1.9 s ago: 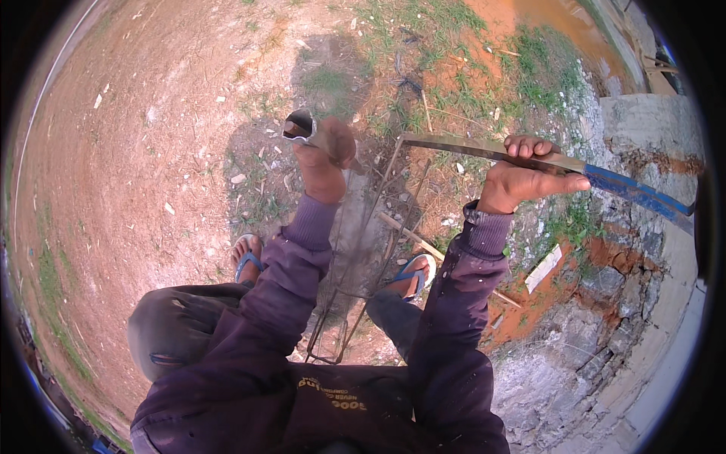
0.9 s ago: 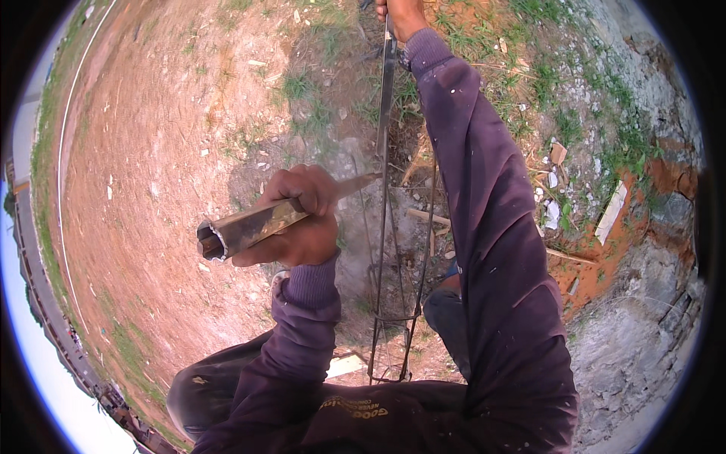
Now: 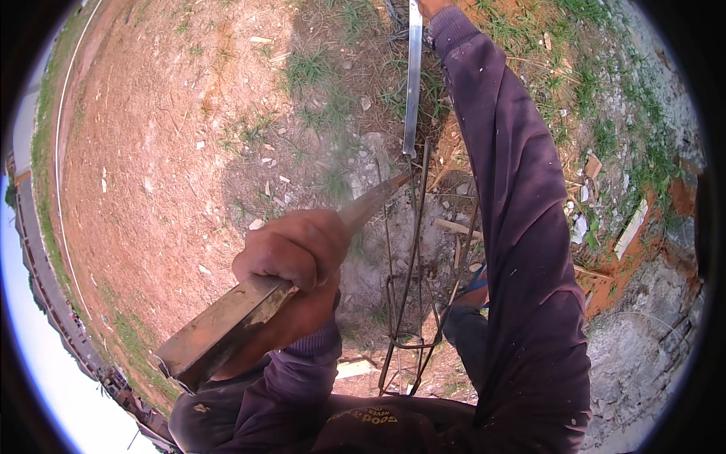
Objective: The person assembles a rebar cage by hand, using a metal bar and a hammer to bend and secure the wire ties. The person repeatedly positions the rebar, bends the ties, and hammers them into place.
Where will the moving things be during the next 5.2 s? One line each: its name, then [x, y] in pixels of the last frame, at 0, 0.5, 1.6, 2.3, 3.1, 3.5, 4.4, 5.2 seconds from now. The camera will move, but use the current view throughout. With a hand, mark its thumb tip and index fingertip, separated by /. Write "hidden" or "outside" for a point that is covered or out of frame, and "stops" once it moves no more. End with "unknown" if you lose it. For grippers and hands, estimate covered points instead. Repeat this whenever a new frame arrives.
square metal tube bending bar: [301, 259] [315, 267] [280, 333] [305, 281] [282, 259] [285, 256] [315, 262] [325, 276]
blue-headed rebar bender with metal handle: [415, 51] [408, 48] [480, 6] [440, 33] [415, 50] [425, 44] [425, 55] [421, 54]
left hand: [222, 378]/[306, 284] [240, 391]/[323, 292] outside/[265, 357] [227, 397]/[306, 302] [195, 353]/[283, 262] [193, 349]/[287, 257] [243, 376]/[337, 275] [275, 400]/[333, 304]

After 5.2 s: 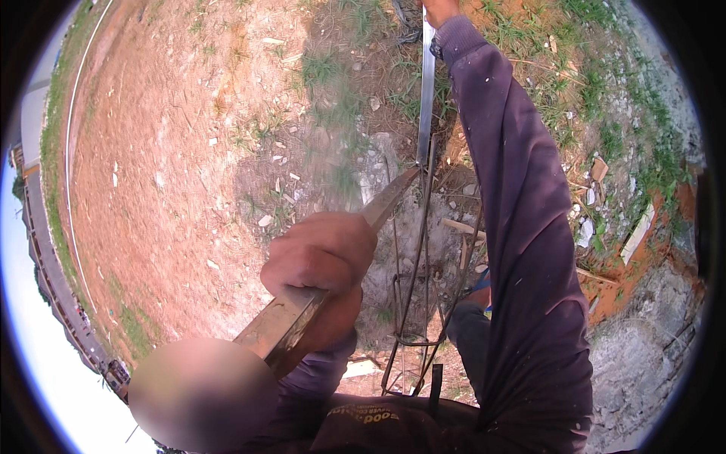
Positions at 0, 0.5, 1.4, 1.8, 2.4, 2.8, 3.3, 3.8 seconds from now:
square metal tube bending bar: [329, 259] [324, 258] [372, 135] [355, 139] [429, 138] [451, 140] [446, 127] [437, 132]
blue-headed rebar bender with metal handle: [429, 57] [424, 59] [422, 27] [449, 4] [590, 79] [634, 217] [592, 316] [571, 338]
left hand: [273, 377]/[336, 288] [257, 379]/[331, 282] [332, 232]/[401, 136] [363, 224]/[399, 146] [484, 172]/[446, 135] [508, 175]/[467, 148] [501, 139]/[464, 129] [506, 163]/[462, 137]
right hand: outside outside outside outside [544, 69]/[540, 71] [566, 174]/[563, 189] [541, 257]/[539, 270] [539, 280]/[536, 291]

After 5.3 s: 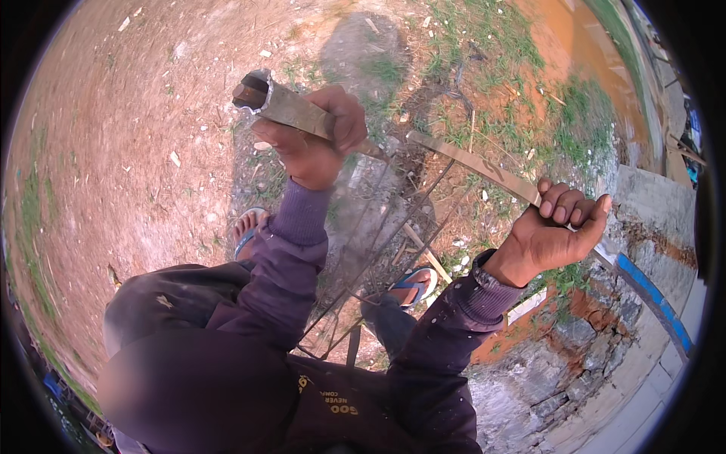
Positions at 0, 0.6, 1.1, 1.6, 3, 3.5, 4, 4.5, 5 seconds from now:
square metal tube bending bar: [312, 118] [333, 135] [348, 136] [355, 131] [439, 109] [463, 112] [331, 105] [365, 123] [384, 167]
blue-headed rebar bender with metal handle: [567, 216] [554, 203] [566, 188] [539, 160] [517, 227] [512, 275] [667, 261] [599, 296] [530, 249]
left hand: [236, 146]/[340, 130] [269, 151]/[358, 149] [291, 149]/[368, 151] [303, 141]/[378, 149] [461, 120]/[437, 132] [482, 127]/[461, 126] [278, 97]/[341, 111] [410, 122]/[369, 138] [427, 188]/[413, 174]
right hand: [611, 206]/[578, 225] [572, 168]/[547, 194] [579, 150]/[558, 179] [533, 121]/[522, 151] [498, 183]/[489, 202] [501, 244]/[491, 250] unknown

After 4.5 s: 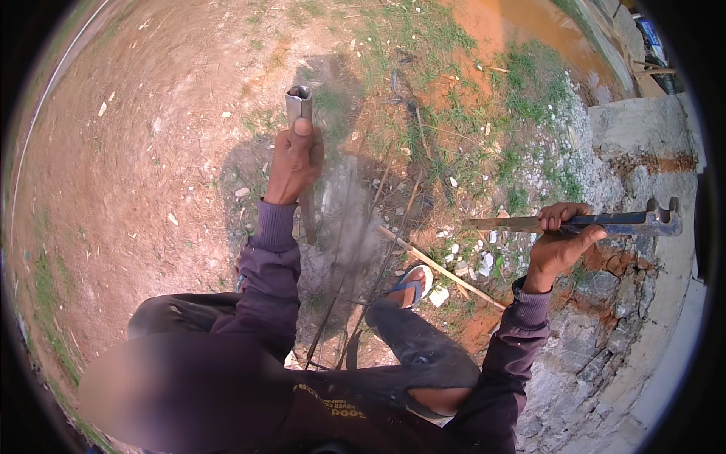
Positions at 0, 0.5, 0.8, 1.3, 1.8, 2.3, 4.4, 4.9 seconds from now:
square metal tube bending bar: [302, 148] [342, 182] [320, 187] [265, 154] [204, 164] [224, 124] stops
blue-headed rebar bender with metal handle: [573, 225] [503, 213] [541, 209] [529, 314] [461, 210] [442, 194] stops
rebar cage: [343, 304] [343, 304] [343, 304] [343, 304] [343, 304] [321, 309] [303, 310] [287, 292]
left hand: [324, 133]/[308, 158] [383, 187]/[368, 180] [353, 179]/[339, 177] [282, 161]/[270, 159] [236, 165]/[227, 163] [312, 267]/[289, 241] [312, 230]/[309, 210] [309, 230]/[309, 210]
right hand: [607, 236]/[567, 215] [494, 198]/[497, 212] [531, 196]/[530, 207] [527, 305]/[526, 314] [464, 215]/[468, 213] [368, 254]/[354, 262] [315, 312]/[337, 286] [267, 297]/[293, 285]

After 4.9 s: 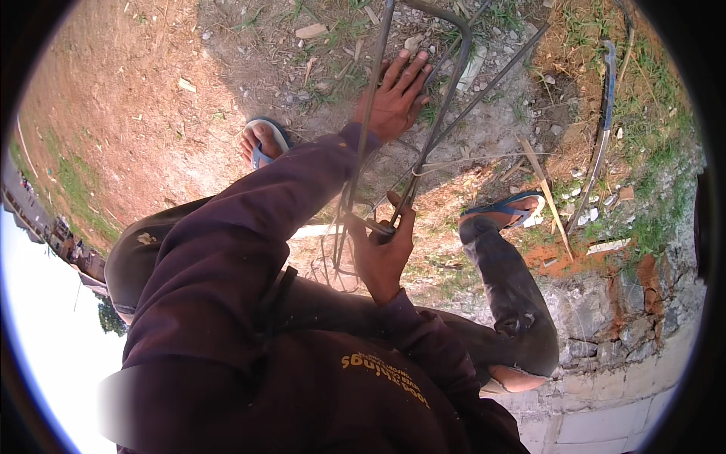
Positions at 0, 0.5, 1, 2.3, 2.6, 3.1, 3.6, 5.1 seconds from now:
rebar cage: [380, 204] [371, 199] [390, 210] [389, 161] [387, 159] [386, 167] [384, 176] [400, 203]
left hand: [424, 98]/[431, 70] [421, 100]/[428, 68] [421, 95]/[426, 64] outside outside outside outside unknown
right hand: [351, 218]/[390, 197] [340, 213]/[378, 198] [372, 226]/[426, 206] [584, 111]/[583, 121] [462, 59]/[456, 58] [450, 60]/[423, 45] [446, 63]/[425, 46] [452, 65]/[425, 43]

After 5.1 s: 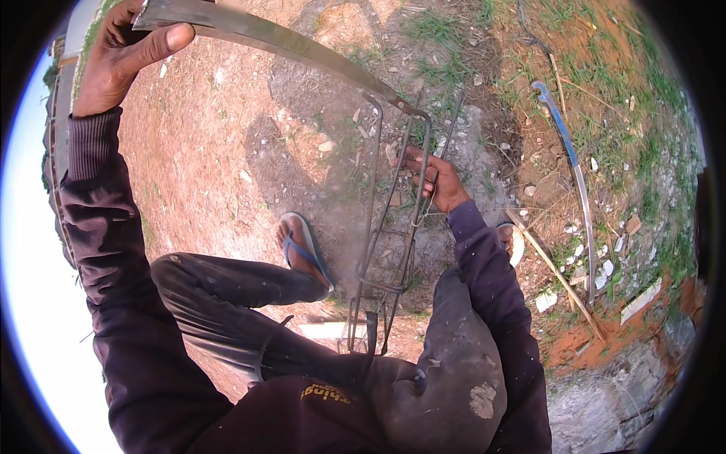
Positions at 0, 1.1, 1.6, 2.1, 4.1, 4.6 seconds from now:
square metal tube bending bar: [289, 45] [291, 69] [273, 69] [269, 59] [200, 57] [198, 69]
blue-headed rebar bender with metal handle: [581, 182] [581, 182] [581, 182] [585, 156] hidden outside
left hand: [189, 29]/[200, 4] [165, 49]/[216, 48] [158, 59]/[211, 54] [158, 42]/[205, 37] [196, 57]/[223, 64] [163, 75]/[207, 69]
right hand: [422, 159]/[406, 150] [422, 154]/[407, 152] [517, 155]/[529, 146] [576, 141]/[590, 152] unknown

